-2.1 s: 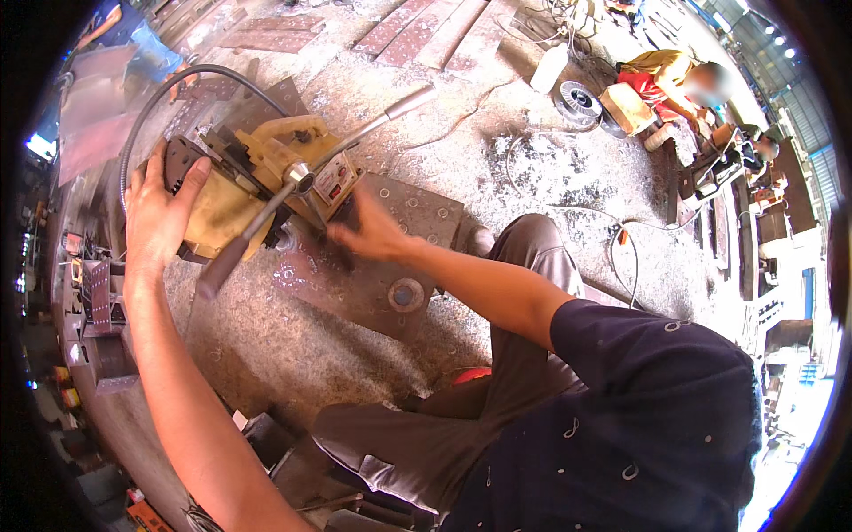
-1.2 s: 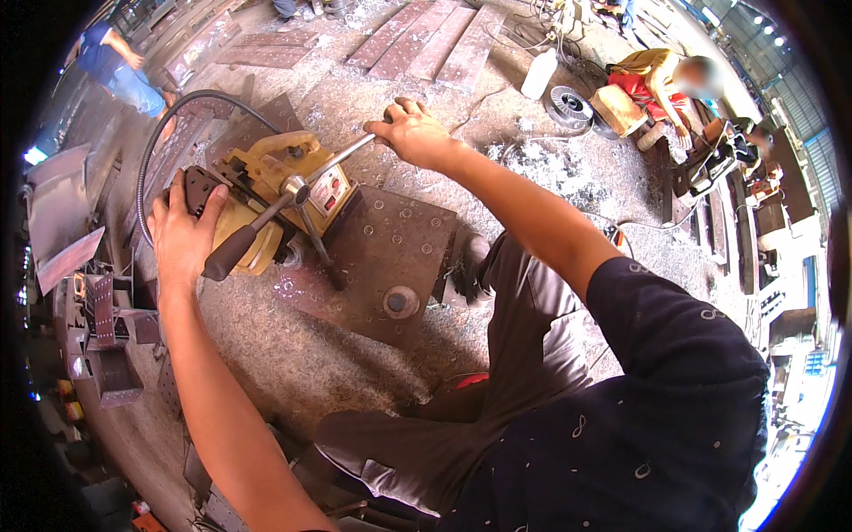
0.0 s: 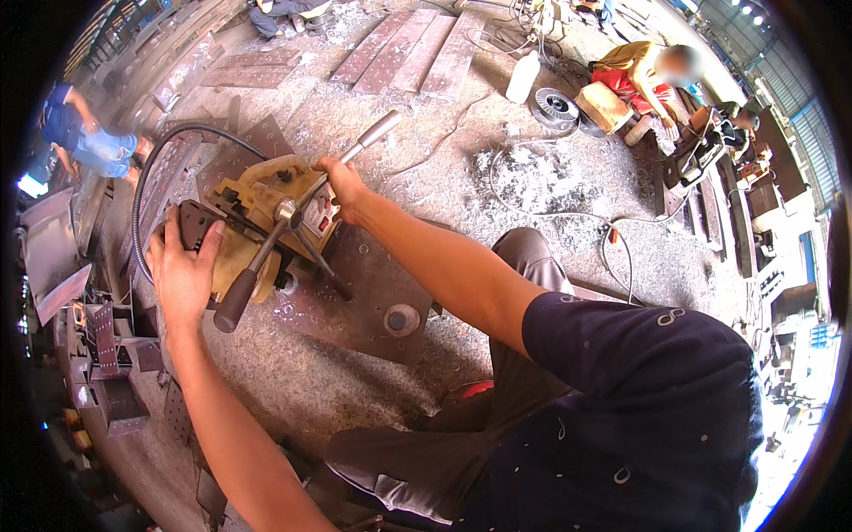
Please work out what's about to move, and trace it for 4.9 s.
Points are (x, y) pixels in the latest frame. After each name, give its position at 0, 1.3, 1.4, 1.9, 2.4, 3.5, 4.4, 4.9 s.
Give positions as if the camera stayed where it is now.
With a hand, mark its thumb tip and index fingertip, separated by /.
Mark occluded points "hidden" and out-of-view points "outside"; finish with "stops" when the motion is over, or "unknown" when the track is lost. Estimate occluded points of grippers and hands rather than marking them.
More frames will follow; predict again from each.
plastic coolant bottle: (401, 319) (401, 319) (401, 319) (401, 319) (401, 319) (389, 327) (390, 304) (393, 299)
right hand: (314, 168)/(340, 166) (314, 164)/(329, 165) (315, 165)/(330, 165) (314, 166)/(330, 165) (313, 161)/(328, 161) (395, 349)/(404, 325) (397, 335)/(404, 282) (406, 327)/(412, 278)

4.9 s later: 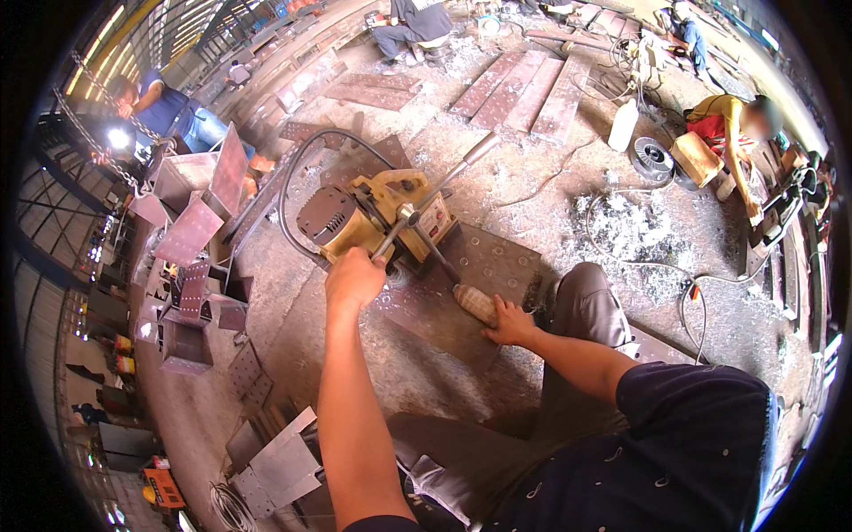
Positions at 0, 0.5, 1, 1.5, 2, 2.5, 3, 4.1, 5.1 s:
left hand: (381, 257)/(370, 263) (381, 258)/(370, 265) (382, 260)/(370, 262) (380, 262)/(370, 262) (379, 264)/(364, 263) (377, 263)/(366, 261) (377, 264)/(367, 263) (382, 266)/(370, 263) (291, 286)/(291, 283)
right hand: (484, 335)/(499, 295) (484, 334)/(498, 295) (484, 333)/(498, 296) (483, 334)/(496, 299) (482, 334)/(494, 303) (484, 334)/(495, 302) (486, 333)/(490, 307) (464, 303)/(476, 266) (469, 229)/(459, 199)

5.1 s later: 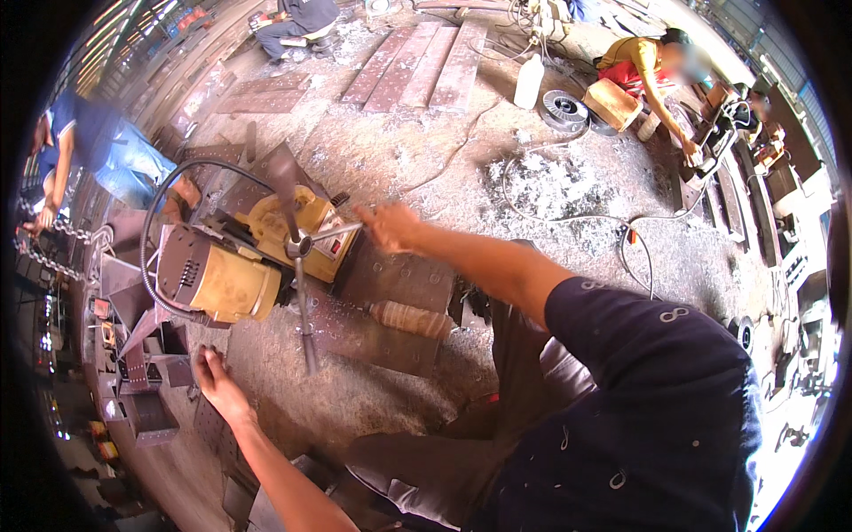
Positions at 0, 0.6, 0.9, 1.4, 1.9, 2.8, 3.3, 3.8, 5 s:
yellow magnetic drill press: (260, 253) (264, 243) (253, 253) (257, 241) (313, 190) (304, 177) (289, 223) (274, 237) (269, 248)
flat metal strip: hidden hidden hidden hidden outside outside outside outside (348, 332)
left hand: (208, 350)/(209, 344) (204, 311)/(200, 305) (221, 313)/(213, 314) (207, 301)/(201, 294) (379, 491)/(382, 490) outside outside outside (354, 347)/(366, 349)
right hand: (375, 233)/(358, 201) (371, 229)/(356, 211) (357, 184)/(354, 179) (390, 214)/(388, 208) (381, 250)/(379, 248) (383, 234)/(387, 231) (376, 264)/(382, 259) (370, 276)/(369, 269) (375, 274)/(371, 268)

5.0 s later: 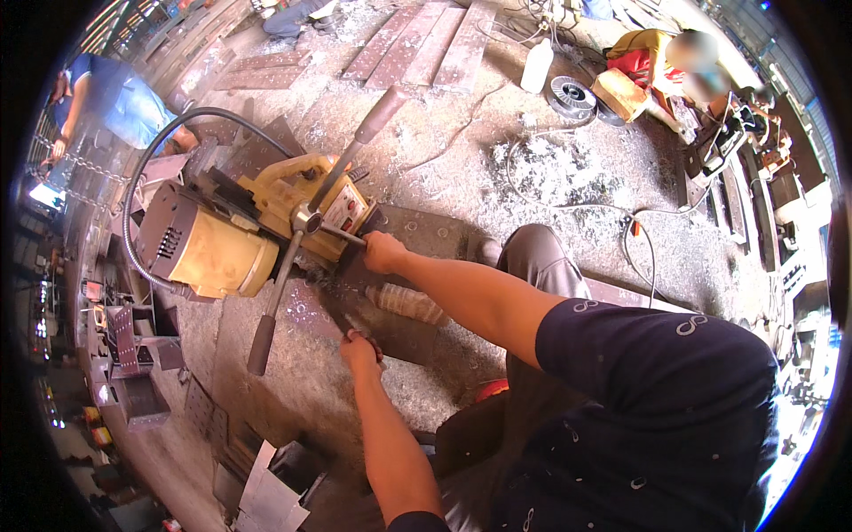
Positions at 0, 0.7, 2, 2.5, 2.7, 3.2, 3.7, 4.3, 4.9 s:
yellow magnetic drill press: (253, 226) (244, 228) (283, 194) (317, 156) (301, 168) (271, 203) (249, 243) (263, 233) (274, 229)
flat metal strip: (337, 317) (340, 329) (269, 431) (275, 490) (269, 508) (272, 503) (276, 497) stops
left hand: (343, 332)/(356, 334) (352, 355)/(355, 360) (299, 435)/(304, 439) (285, 477)/(292, 484) (283, 500)/(286, 508) (149, 374)/(139, 365) (183, 233)/(147, 215) (207, 229)/(167, 221) (233, 222)/(176, 222)
right hand: (366, 254)/(362, 247) (365, 255)/(362, 247) (371, 248)/(371, 243) (391, 223)/(388, 223) (380, 235)/(375, 235) (373, 244)/(373, 240) (383, 194)/(379, 192) (390, 159)/(384, 154) (378, 133)/(373, 121)

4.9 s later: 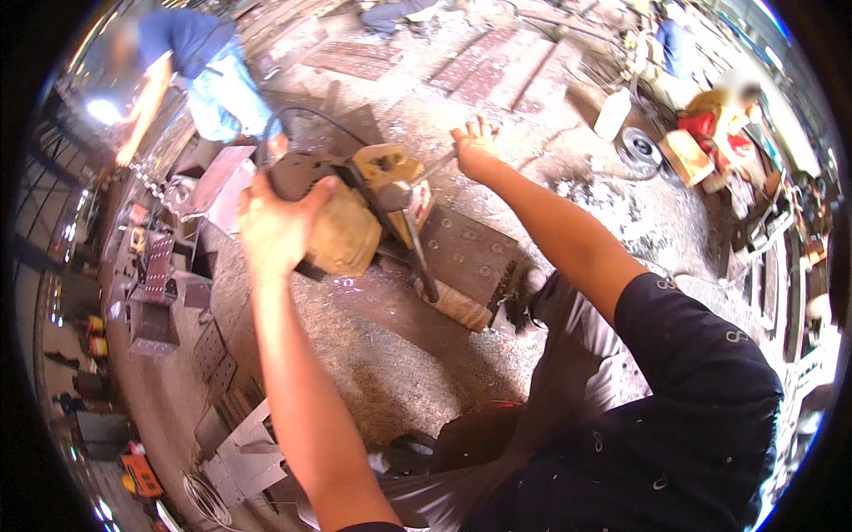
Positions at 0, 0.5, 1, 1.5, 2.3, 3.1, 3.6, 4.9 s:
yellow magnetic drill press: (349, 206) (339, 215) (366, 191) (365, 187) (350, 196) (344, 202) (337, 205) (347, 217)
left hand: (324, 185)/(267, 171) (319, 185)/(254, 165) (287, 280)/(251, 272) (364, 359)/(363, 362) (386, 411)/(372, 401) (383, 411)/(366, 400) (333, 380)/(324, 371) (301, 260)/(295, 252)
right hand: (456, 149)/(453, 137) (462, 152)/(459, 140) (465, 164)/(463, 151) (463, 169)/(464, 156) (463, 171)/(463, 163) (460, 175)/(458, 164) (456, 175)/(454, 157) (455, 184)/(447, 173)

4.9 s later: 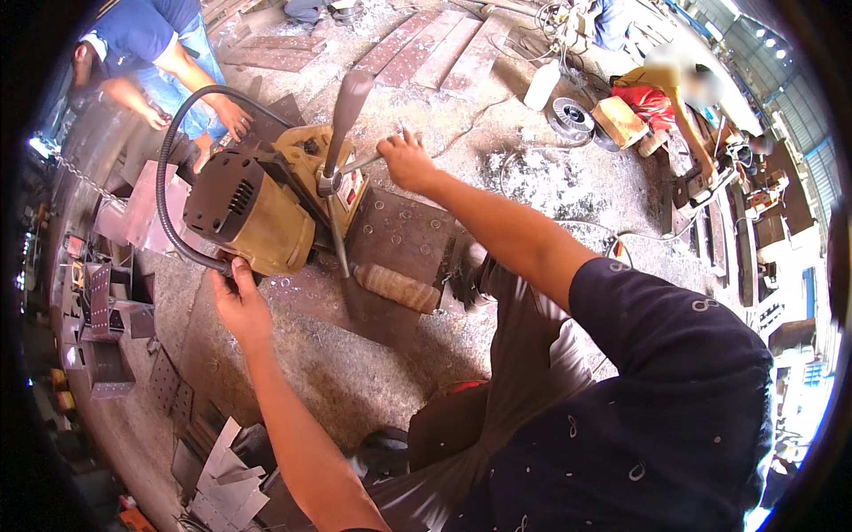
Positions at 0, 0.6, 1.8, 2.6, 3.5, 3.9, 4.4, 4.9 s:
yellow magnetic drill press: (280, 202) (275, 201) (282, 199) (283, 199) (263, 218) (256, 220) stops
left hand: (235, 258)/(229, 250) (238, 261)/(236, 254) (235, 266)/(233, 256) (237, 266)/(233, 255) (244, 261)/(230, 254) (291, 350)/(286, 345) (346, 385)/(344, 385) (311, 408)/(318, 409)
right hand: (390, 161)/(381, 150) (387, 131)/(380, 118) (347, 131)/(363, 136) (348, 129)/(364, 136) (357, 147)/(377, 128) (287, 291)/(273, 265) (291, 303)/(268, 272) (327, 391)/(311, 373)

